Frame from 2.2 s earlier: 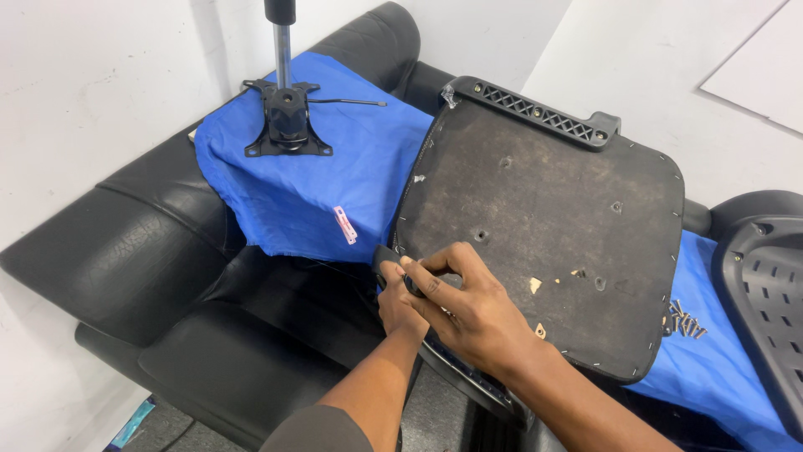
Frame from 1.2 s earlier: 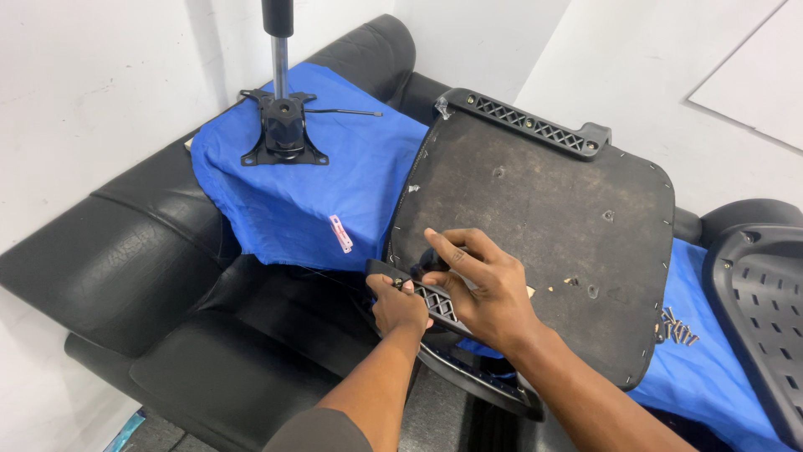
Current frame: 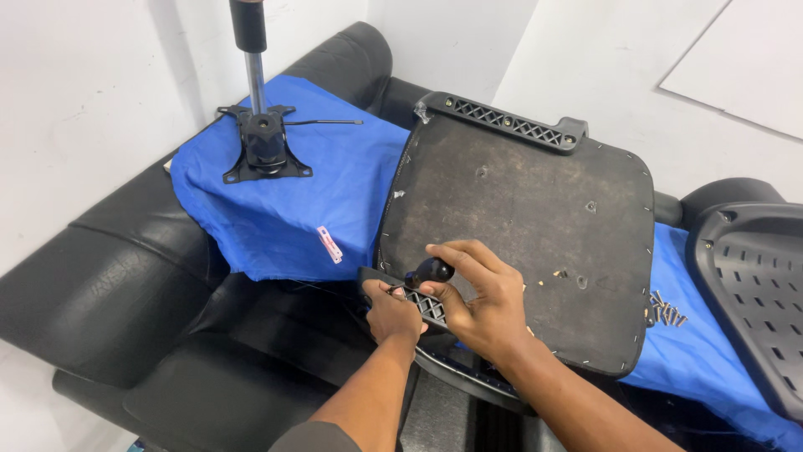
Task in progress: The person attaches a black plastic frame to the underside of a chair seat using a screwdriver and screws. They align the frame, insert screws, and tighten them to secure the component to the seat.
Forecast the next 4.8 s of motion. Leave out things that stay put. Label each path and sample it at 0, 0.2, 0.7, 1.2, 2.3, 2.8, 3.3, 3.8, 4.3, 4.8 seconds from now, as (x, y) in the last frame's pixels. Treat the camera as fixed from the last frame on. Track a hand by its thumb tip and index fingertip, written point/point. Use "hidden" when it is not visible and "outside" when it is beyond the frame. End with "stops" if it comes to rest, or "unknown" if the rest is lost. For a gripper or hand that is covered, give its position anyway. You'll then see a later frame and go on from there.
left hand: (399, 289)/(391, 290) (408, 289)/(395, 288) (407, 291)/(395, 291) (420, 283)/(396, 286) (409, 276)/(398, 291) (436, 284)/(397, 287) (406, 268)/(403, 286) (423, 276)/(393, 286) stops
right hand: (424, 282)/(431, 246) (432, 290)/(422, 245) (431, 293)/(407, 243) (409, 295)/(399, 253) (411, 291)/(401, 247) (432, 291)/(409, 242) (405, 290)/(398, 246) (422, 276)/(400, 234) (409, 278)/(398, 232) (427, 269)/(405, 229)

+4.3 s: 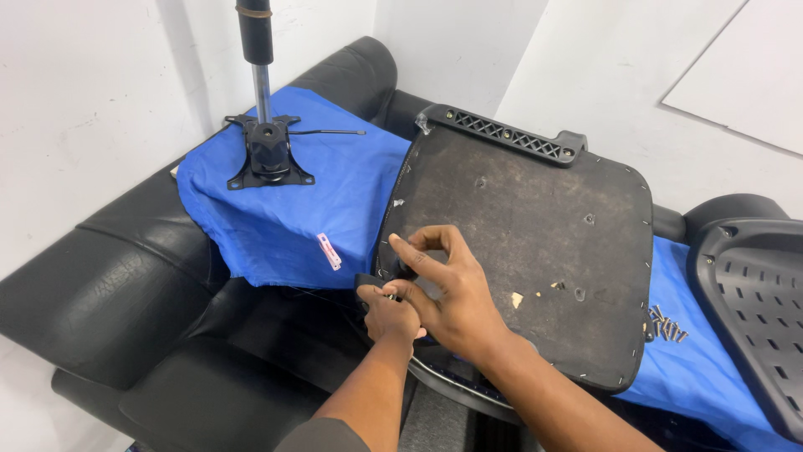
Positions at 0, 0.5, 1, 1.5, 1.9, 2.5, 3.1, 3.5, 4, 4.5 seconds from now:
right hand: (398, 286)/(386, 241) (416, 277)/(393, 238) (396, 287)/(387, 244) (407, 289)/(384, 248) (399, 290)/(387, 240) (400, 286)/(385, 249) (404, 277)/(393, 238) (397, 289)/(383, 250) stops

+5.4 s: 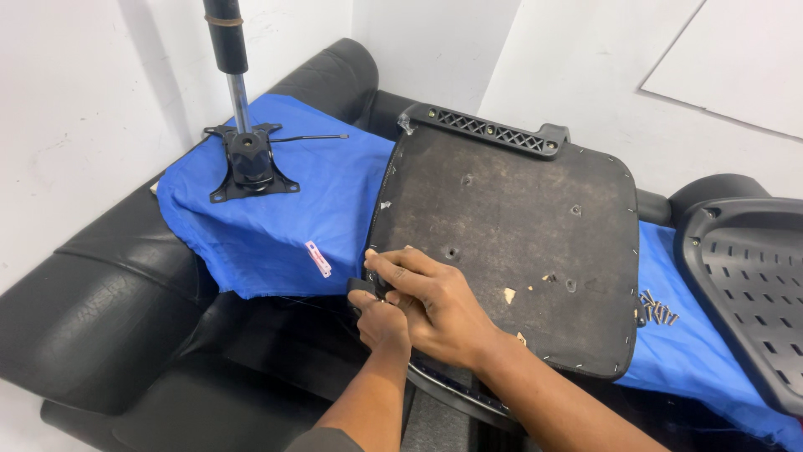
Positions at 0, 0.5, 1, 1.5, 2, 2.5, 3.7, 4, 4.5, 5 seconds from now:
black-handled screwdriver: (381, 284) (382, 283) (388, 276) (395, 273) (395, 275) (447, 290) (574, 287) (607, 285) (677, 289) (677, 300)
black plastic armrest frame with silver trim: (439, 360) (438, 362) (439, 360) (442, 358) (440, 361) (422, 386) (466, 385) (497, 367) (583, 346) (631, 318)
small metal screw: (383, 298) (383, 298) (383, 298) (379, 300) (375, 310) (362, 327) (438, 283) (492, 258) (615, 233) (673, 215)
left hand: (394, 280)/(377, 291) (395, 284)/(380, 299) (408, 295)/(375, 297) (406, 289)/(360, 304) (402, 301)/(394, 320) (389, 321)/(374, 343) (461, 288)/(430, 297) (511, 267)/(476, 272) (614, 258)/(591, 265) (668, 240)/(639, 240)
right hand: (393, 296)/(364, 259) (382, 300)/(363, 264) (397, 287)/(373, 246) (396, 286)/(380, 243) (407, 274)/(394, 236) (475, 251)/(480, 236) (572, 313)/(553, 309) (588, 312)/(569, 305) (641, 318)/(628, 312) (643, 318)/(638, 323)

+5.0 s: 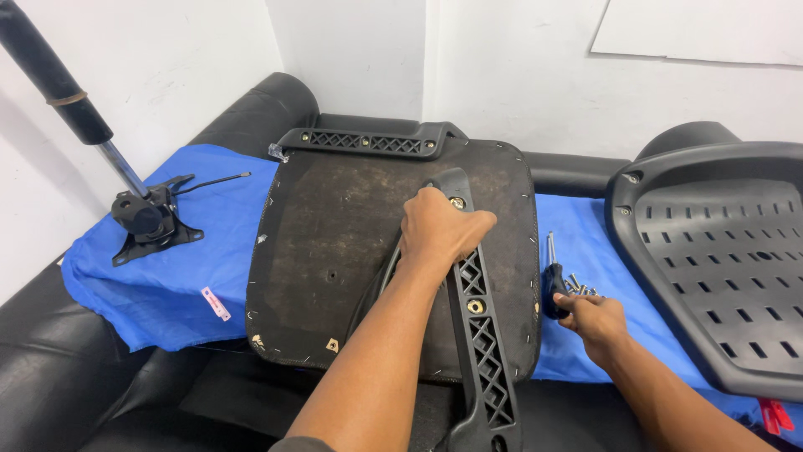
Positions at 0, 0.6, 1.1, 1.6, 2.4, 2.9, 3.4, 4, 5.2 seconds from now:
black plastic armrest frame with silver trim: (454, 316) (463, 311) (468, 317) (469, 320) (468, 323) (471, 321) (488, 322) (491, 318) (509, 321)
small metal screw: (458, 202) (478, 201) (486, 208) (490, 210) (496, 215) (528, 199) (590, 276) (580, 303) hidden
left hand: (477, 226)/(458, 230) (496, 226)/(476, 225) (503, 230)/(483, 232) (513, 226)/(492, 232) (526, 226)/(493, 234) (525, 238)/(498, 238) (530, 246)/(507, 233) (532, 246)/(513, 234) (548, 211)/(516, 219)
right hand: (557, 297)/(559, 303) (542, 301)/(555, 303) (531, 235)/(531, 233) (496, 212)/(496, 209) (504, 216)/(506, 209) (535, 211)/(534, 204) (591, 282)/(589, 278) (585, 309)/(585, 304) (532, 311)/(529, 297)

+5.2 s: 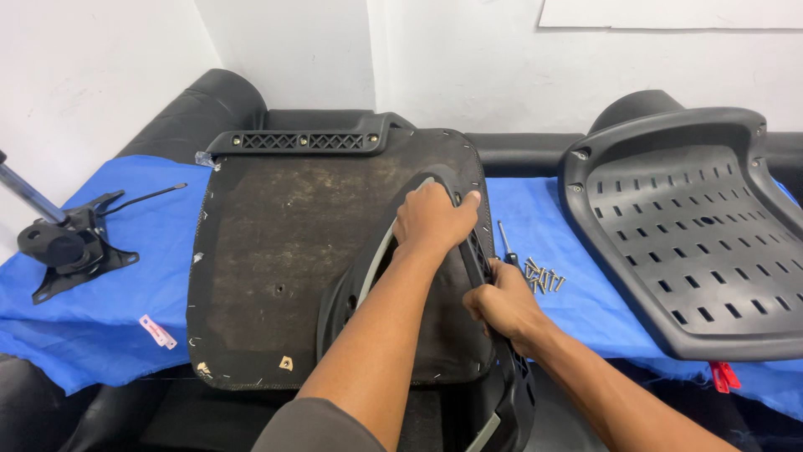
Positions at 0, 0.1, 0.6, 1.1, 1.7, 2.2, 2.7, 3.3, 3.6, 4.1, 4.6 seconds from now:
black plastic armrest frame with silver trim: (445, 314) (446, 308) (495, 260) (556, 245) (596, 225) (659, 226) (706, 218) (720, 224) (715, 231) stops
left hand: (475, 196)/(447, 207) (473, 184)/(450, 215) (419, 206)/(393, 193) (464, 215)/(445, 237) (518, 202)/(502, 225) (580, 217)/(553, 200) (618, 238)/(598, 218) (608, 242)/(592, 229) (595, 249)/(585, 235) (533, 247)/(528, 234) (450, 264)/(446, 253)
right hand: (469, 302)/(467, 286) (476, 294)/(476, 281) (565, 254)/(578, 246) (636, 240)/(643, 240) (655, 254)/(642, 287) (707, 261)/(705, 276) (736, 242)/(725, 256) (725, 245)/(714, 260) (704, 262)/(706, 272) (642, 267)/(639, 269) (535, 271)/(541, 262)

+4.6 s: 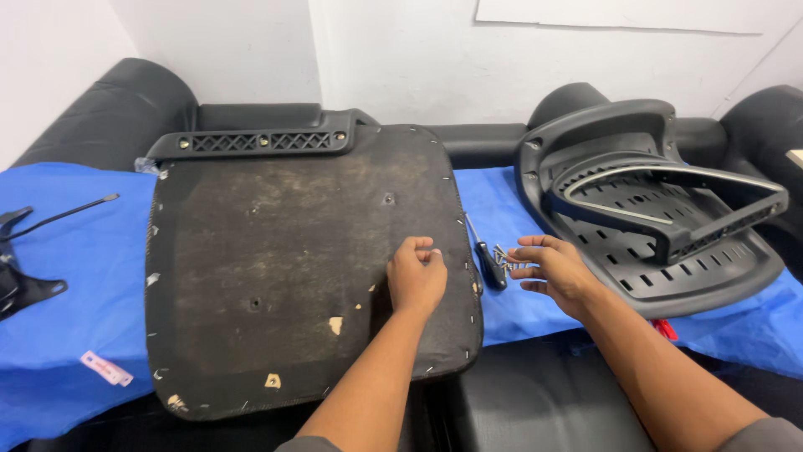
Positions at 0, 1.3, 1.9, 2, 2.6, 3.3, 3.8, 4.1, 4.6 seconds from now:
chair seat with attached armrest: (311, 266) (297, 267) (316, 252) (317, 251) (317, 238) (310, 226) (292, 261) (272, 277) (272, 277)
left hand: (436, 253)/(430, 242) (270, 338)/(197, 396) (267, 321)/(235, 405) (265, 323)/(243, 390) (231, 329)/(238, 366) (107, 284)/(125, 315) (69, 238)/(24, 279) (116, 242)/(67, 237) (131, 287)/(109, 297)
right hand: (517, 253)/(519, 243) (342, 223)/(328, 176) (289, 175)/(274, 118) (281, 170)/(269, 115) (275, 159)/(296, 126) (313, 121)/(345, 114) (366, 150)/(361, 151) (354, 189)/(351, 187) (359, 206)/(354, 201)

